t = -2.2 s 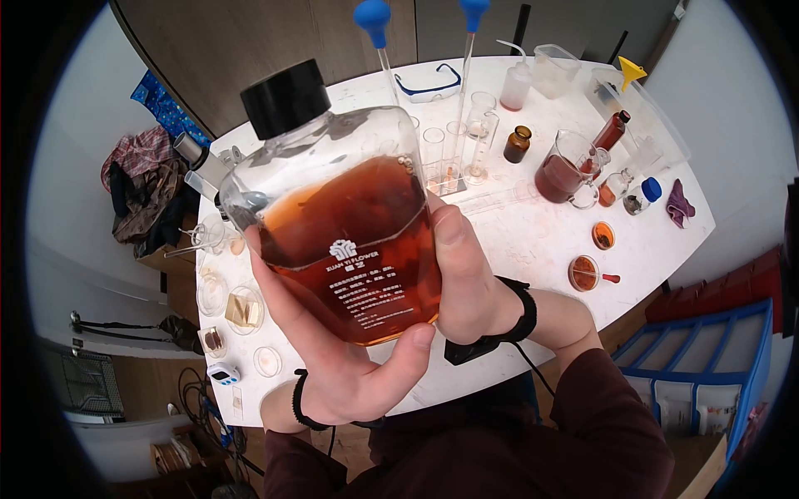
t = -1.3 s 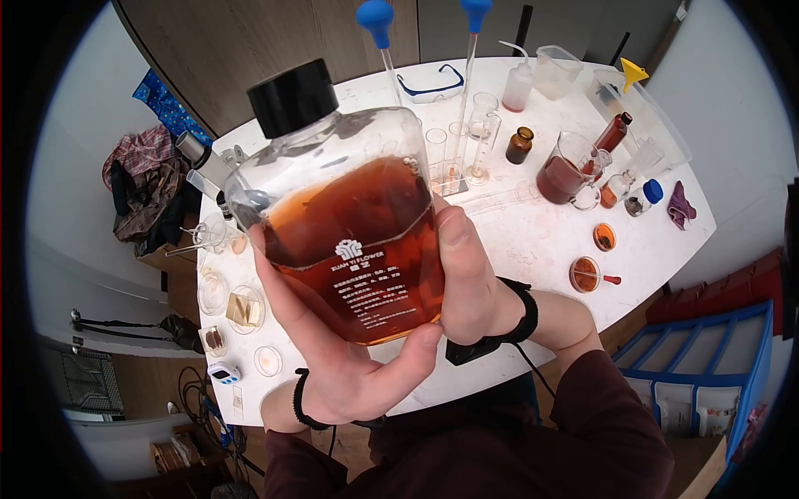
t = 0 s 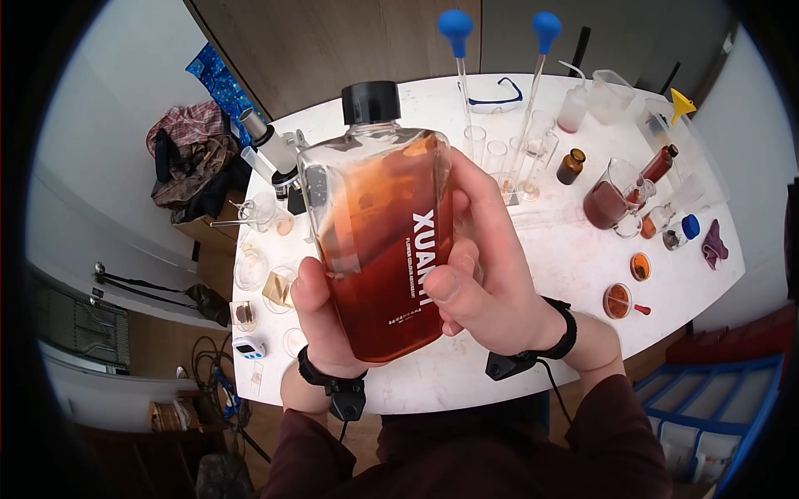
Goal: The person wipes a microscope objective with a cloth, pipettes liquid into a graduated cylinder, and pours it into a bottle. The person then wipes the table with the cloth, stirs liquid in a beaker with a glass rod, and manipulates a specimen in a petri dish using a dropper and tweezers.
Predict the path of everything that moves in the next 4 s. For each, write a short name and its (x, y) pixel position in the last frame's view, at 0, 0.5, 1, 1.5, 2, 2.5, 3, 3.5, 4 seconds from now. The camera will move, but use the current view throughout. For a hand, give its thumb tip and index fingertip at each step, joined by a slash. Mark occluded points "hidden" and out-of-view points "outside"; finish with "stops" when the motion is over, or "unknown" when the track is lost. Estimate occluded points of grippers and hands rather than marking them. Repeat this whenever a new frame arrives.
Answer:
left hand: (249, 264)/(417, 201) (246, 254)/(435, 186) (237, 263)/(446, 193) (260, 259)/(391, 168) (260, 259)/(384, 165) (244, 254)/(439, 176) (264, 256)/(393, 166) (247, 255)/(428, 168) (263, 255)/(387, 165)
right hand: (425, 276)/(423, 153) (419, 280)/(448, 151) stops

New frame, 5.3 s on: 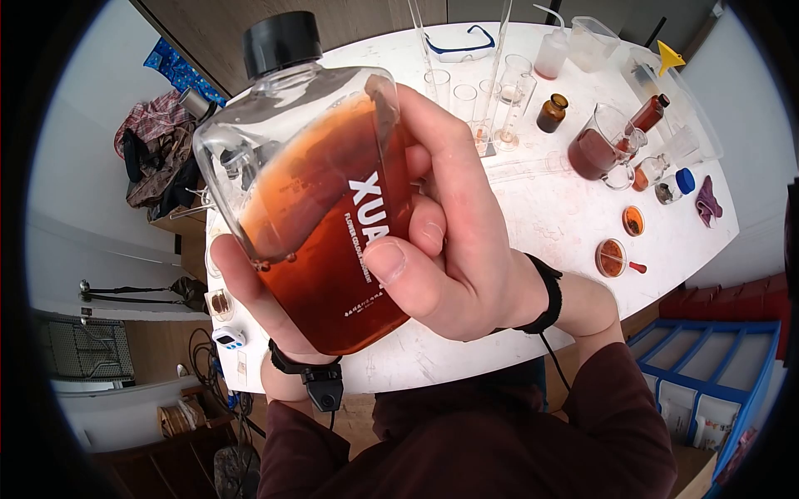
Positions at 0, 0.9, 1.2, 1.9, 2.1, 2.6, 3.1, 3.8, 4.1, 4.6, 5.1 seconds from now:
flat glass bottle of red liquid with black cap: (313, 200) (309, 198) (306, 197) (300, 196) (302, 197) (388, 213) (445, 256) (600, 23) (622, 57) (611, 88) (618, 93)
left hand: (171, 254)/(376, 122) (179, 250)/(340, 117) (178, 254)/(331, 112) (180, 255)/(294, 110) (181, 258)/(297, 115) (429, 288)/(297, 145) (405, 338)/(321, 195) unknown
right hand: (367, 265)/(382, 85) (365, 264)/(382, 88) (365, 257)/(377, 91) (365, 258)/(384, 85) (364, 262)/(377, 93) (383, 372)/(369, 70) (460, 280)/(482, 166) outside (627, 29)/(645, 30) (620, 61)/(637, 67) (624, 69)/(638, 68)

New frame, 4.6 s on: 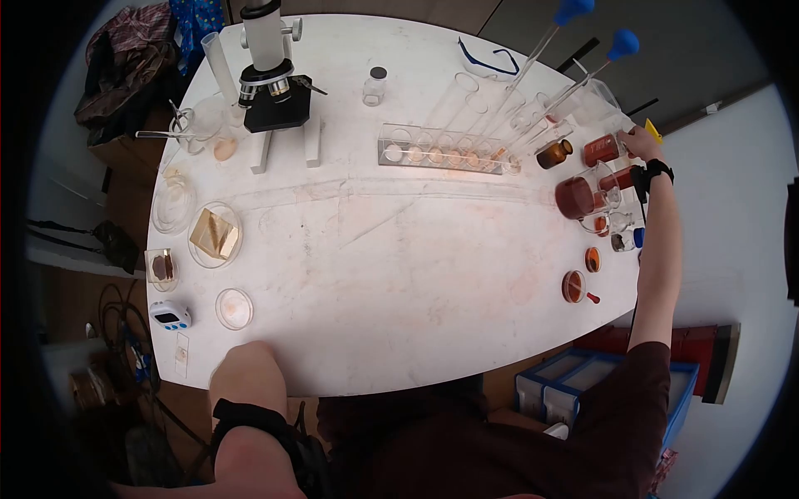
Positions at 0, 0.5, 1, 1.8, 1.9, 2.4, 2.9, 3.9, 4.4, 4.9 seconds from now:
right hand: (619, 130)/(629, 139) (618, 136)/(628, 139) (648, 119)/(650, 106) (693, 390)/(733, 338) (692, 381)/(726, 330) (694, 329)/(716, 252) (698, 327)/(712, 243) (684, 354)/(709, 292) (698, 318)/(710, 234) (703, 311)/(691, 206)

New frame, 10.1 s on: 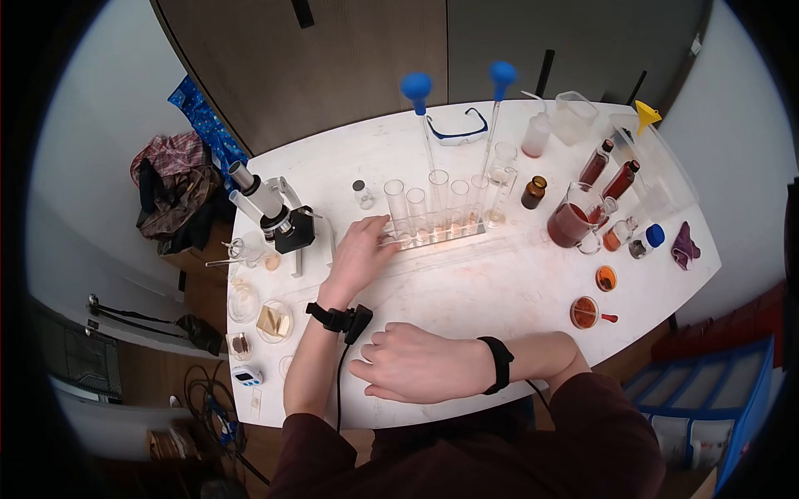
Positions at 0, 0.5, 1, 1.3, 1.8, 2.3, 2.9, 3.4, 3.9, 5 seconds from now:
test tube rack with tubes and blue pipettes: (433, 228) (432, 228) (422, 231) (421, 232) (415, 233) stops
translucent plastic wash bottle: (536, 135) (536, 135) (536, 135) (536, 135) (536, 135) (536, 135) (536, 135) (536, 135) (537, 135) (550, 112)
wash bottle cap with bent spout and tube: (543, 114) (543, 114) (543, 114) (543, 114) (543, 114) (543, 114) (543, 114) (543, 114) (546, 108) (573, 73)
left hand: (395, 245)/(386, 219) (394, 246)/(385, 221) (380, 251)/(374, 226) (379, 251)/(370, 224) (402, 304)/(404, 256) (435, 354)/(448, 304) (482, 388)/(489, 334) (483, 434)/(515, 395) (462, 426)/(486, 390) (451, 362)/(467, 310)
right hand: (377, 387)/(382, 369) (380, 385)/(383, 365) (380, 388)/(381, 367) (382, 388)/(381, 367) (380, 387)/(380, 369) (382, 390)/(384, 376) (441, 381)/(447, 366) (530, 152)/(548, 153) (546, 111)/(551, 102) (575, 69)/(586, 77)

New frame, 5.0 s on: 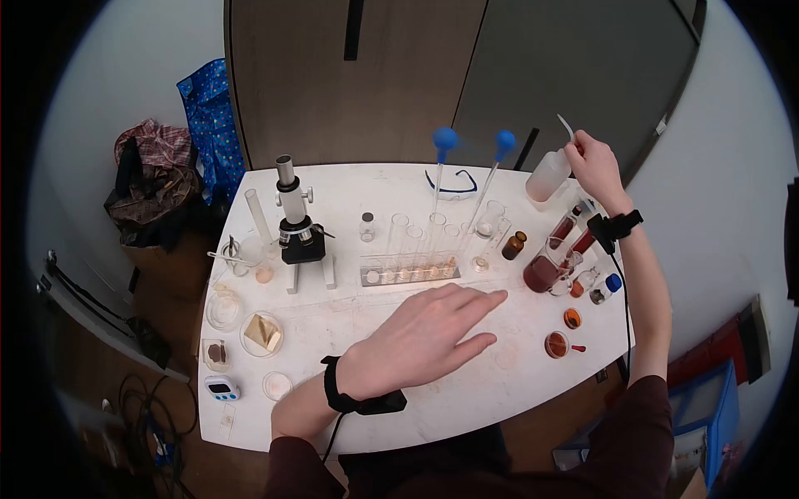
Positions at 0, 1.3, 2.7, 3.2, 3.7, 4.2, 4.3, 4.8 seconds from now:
translucent plastic wash bottle: (548, 176) (503, 353) (506, 322) (506, 346) (525, 344) (548, 294) (549, 279) (556, 239)
wash bottle cap with bent spout and tube: (569, 148) (536, 317) (535, 296) (626, 281) (621, 299) (635, 290) (637, 299) (615, 346)
left hand: (492, 348)/(502, 305) (502, 407)/(524, 341) (517, 365)/(511, 295) (518, 381)/(520, 325) (545, 370)/(541, 327) (575, 311)/(559, 277) (573, 292)/(557, 264) (560, 261)/(556, 229)
right hand: (572, 145)/(577, 152) (542, 351)/(518, 302) (534, 321)/(537, 264) (635, 299)/(626, 252) (628, 308)/(624, 286) (643, 297)/(634, 284) (646, 305)/(639, 295) (624, 351)/(617, 341)

